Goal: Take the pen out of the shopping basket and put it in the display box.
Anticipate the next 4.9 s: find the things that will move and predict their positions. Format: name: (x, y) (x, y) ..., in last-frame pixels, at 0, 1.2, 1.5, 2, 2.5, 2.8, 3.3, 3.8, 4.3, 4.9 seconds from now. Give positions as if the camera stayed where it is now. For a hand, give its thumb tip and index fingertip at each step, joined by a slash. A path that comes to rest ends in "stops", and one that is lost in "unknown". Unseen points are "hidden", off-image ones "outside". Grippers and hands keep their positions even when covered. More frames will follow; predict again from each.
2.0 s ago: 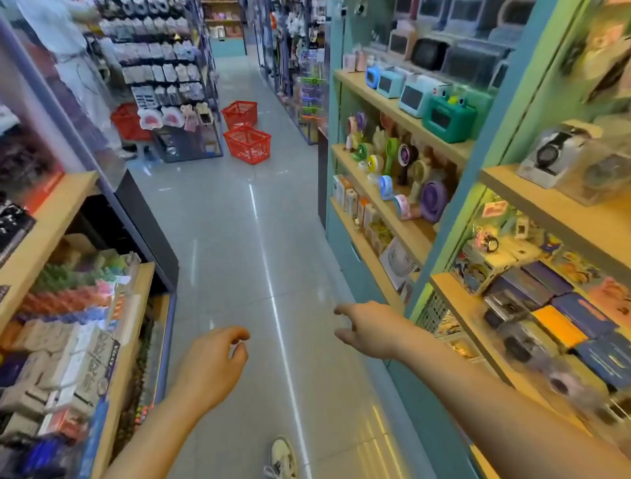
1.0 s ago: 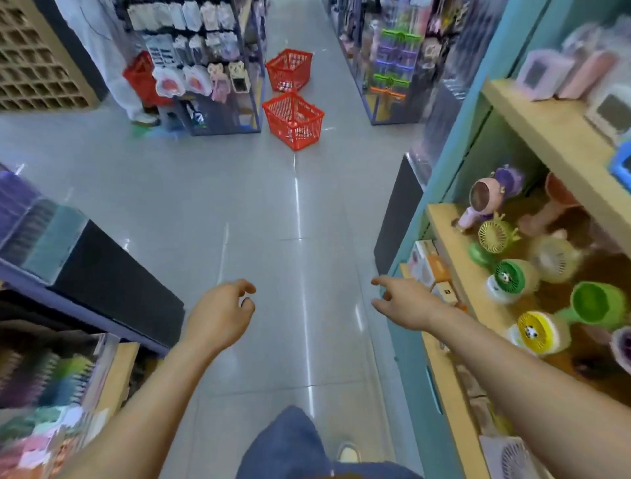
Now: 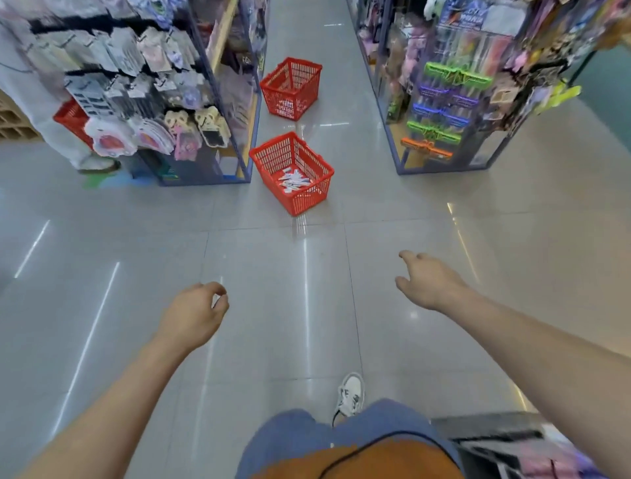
left hand: (222, 293)/(224, 291) (303, 57)/(302, 58) (299, 39)/(298, 40) (282, 39)/(282, 41) (284, 81)/(283, 83) (287, 92)/(280, 93) (275, 103)/(269, 100) (268, 109)/(265, 110) (265, 104)/(261, 103) (283, 118)/(279, 121)
right hand: (400, 275)/(404, 254) (358, 28)/(359, 23) (339, 11)/(339, 6) (299, 23)/(298, 21) (288, 78)/(283, 79) (277, 92)/(272, 91) (278, 99)/(267, 96) (284, 110)/(277, 111) (272, 104)/(269, 103) (283, 110)/(277, 111)

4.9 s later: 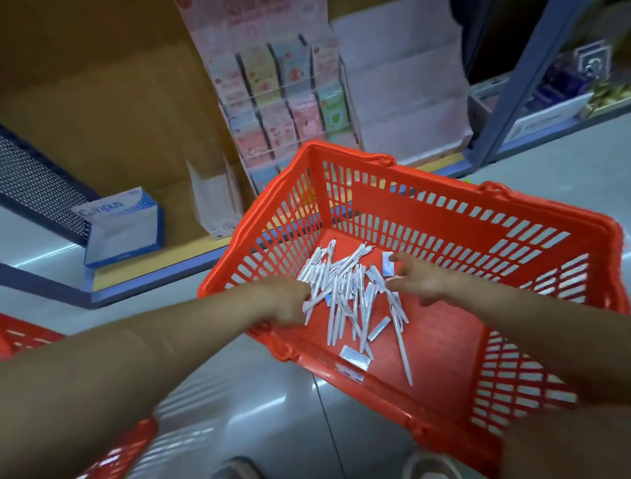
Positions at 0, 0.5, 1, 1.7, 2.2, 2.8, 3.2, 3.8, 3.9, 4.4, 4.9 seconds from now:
large bunch of white pens: (345, 286) (345, 286) (348, 299) (340, 297) (340, 282) (322, 263) (91, 226) outside outside outside outside
left hand: (300, 312)/(303, 298) (341, 287)/(315, 266) (341, 301)/(325, 298) (349, 283)/(348, 295) (327, 274)/(325, 283) (320, 259)/(324, 266) (157, 230)/(157, 238) outside outside outside outside
right hand: (385, 281)/(389, 255) (359, 307)/(382, 273) (355, 316)/(369, 272) (347, 277)/(336, 290) (341, 297)/(349, 290) (312, 229)/(316, 242) (137, 205)/(155, 198) outside outside (38, 398)/(40, 373) outside

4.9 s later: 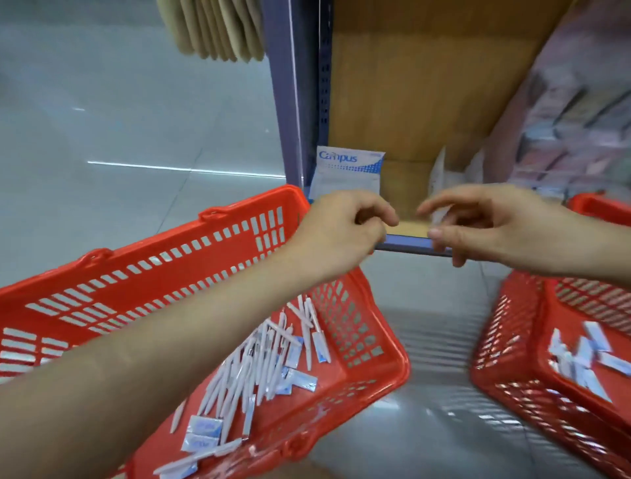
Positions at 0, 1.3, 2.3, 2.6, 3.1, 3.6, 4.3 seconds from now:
bunch of white pens: hidden hidden hidden (597, 372) (587, 358) (616, 356) (608, 352)
left hand: (374, 226)/(399, 226) (549, 379)/(535, 328) (551, 356)/(552, 325) (553, 369)/(544, 334) (596, 352)/(569, 345) (618, 371)/(594, 368) (519, 352)/(517, 341)
right hand: (431, 235)/(416, 221) (582, 377)/(591, 349) outside outside (609, 331)/(588, 334) (603, 384)/(593, 360) (583, 351)/(590, 362)

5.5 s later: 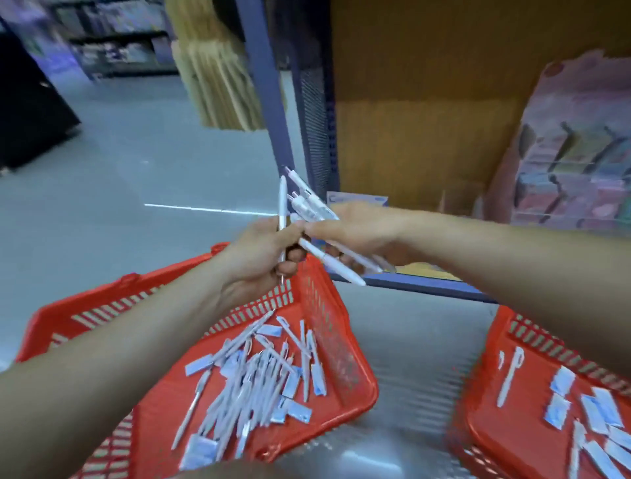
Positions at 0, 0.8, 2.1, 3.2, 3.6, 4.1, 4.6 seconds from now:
bunch of white pens: (315, 222) (248, 351) hidden hidden hidden hidden hidden
small bunch of white pens: hidden hidden hidden (601, 424) (612, 428) (618, 432) outside
left hand: (306, 224)/(308, 233) (223, 356)/(218, 344) (546, 395)/(544, 400) (579, 432)/(579, 422) (507, 385)/(495, 359) (521, 389)/(523, 402) outside
right hand: (299, 225)/(304, 242) (272, 352)/(266, 350) (596, 446)/(571, 434) (581, 420)/(587, 432) (606, 435)/(601, 429) (597, 415)/(593, 417) (618, 298)/(601, 271)

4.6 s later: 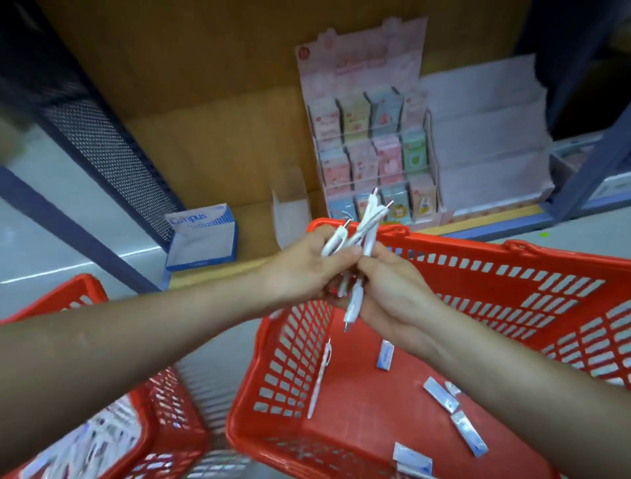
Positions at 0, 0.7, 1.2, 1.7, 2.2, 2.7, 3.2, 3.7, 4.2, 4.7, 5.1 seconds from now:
small bunch of white pens: (359, 247) outside (58, 432) hidden hidden hidden hidden hidden hidden hidden hidden
white pen: (416, 473) (416, 473) (416, 473) (416, 473) (416, 473) (416, 473) outside (415, 386) (413, 389) (411, 341) (244, 271)
white pen: (319, 379) (319, 379) (319, 379) (319, 379) (319, 379) (319, 379) (319, 379) (319, 379) (382, 405) (410, 342) (182, 295)
left hand: (359, 247)/(354, 263) outside outside/(30, 464) (57, 316)/(76, 301) (350, 282)/(366, 282) (413, 446)/(415, 456) (359, 353)/(362, 345) (339, 364)/(341, 344) (383, 404)/(370, 365) (396, 332)/(397, 315) (243, 268)/(241, 274)
right hand: (339, 258)/(324, 237) (6, 374)/outside (49, 414)/(69, 395) (60, 298)/(59, 294) (385, 296)/(383, 295) (434, 402)/(441, 422) outside/(430, 478) (407, 406)/(396, 387) (394, 396)/(396, 381) (389, 327)/(376, 323) (245, 287)/(249, 293)

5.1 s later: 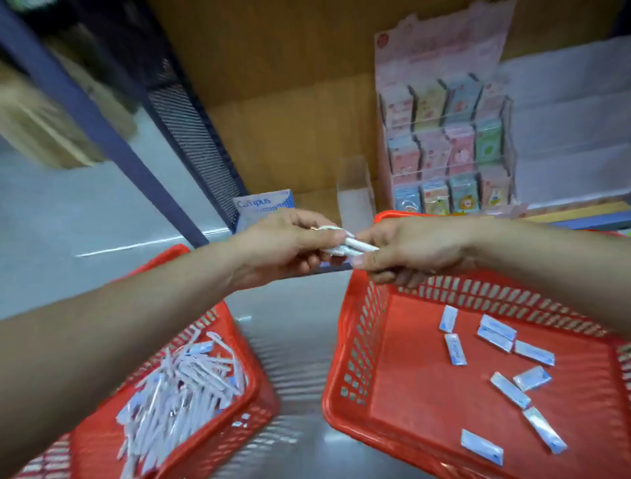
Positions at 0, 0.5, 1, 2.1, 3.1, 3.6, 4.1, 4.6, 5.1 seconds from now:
white pen: (353, 243) (152, 350) hidden hidden hidden hidden hidden hidden hidden
white pen: (345, 250) (133, 362) hidden hidden hidden hidden hidden hidden hidden
bunch of blue and white erasers: hidden hidden hidden (194, 348) (182, 377) (143, 399) (167, 383) (182, 380) (174, 393)
left hand: (349, 240)/(347, 246) (127, 357)/(132, 362) (174, 411)/(187, 373) (173, 389)/(185, 369) (121, 397)/(122, 398) (120, 400)/(127, 388) (161, 433)/(151, 424) (146, 400)/(141, 403) (151, 474)/(158, 475)
right hand: (347, 259)/(352, 264) (181, 327)/(171, 323) (202, 365)/(202, 343) (195, 365)/(198, 339) (178, 368)/(177, 362) (125, 397)/(127, 389) (158, 377)/(153, 368) (166, 380)/(167, 368) (158, 409)/(166, 383)

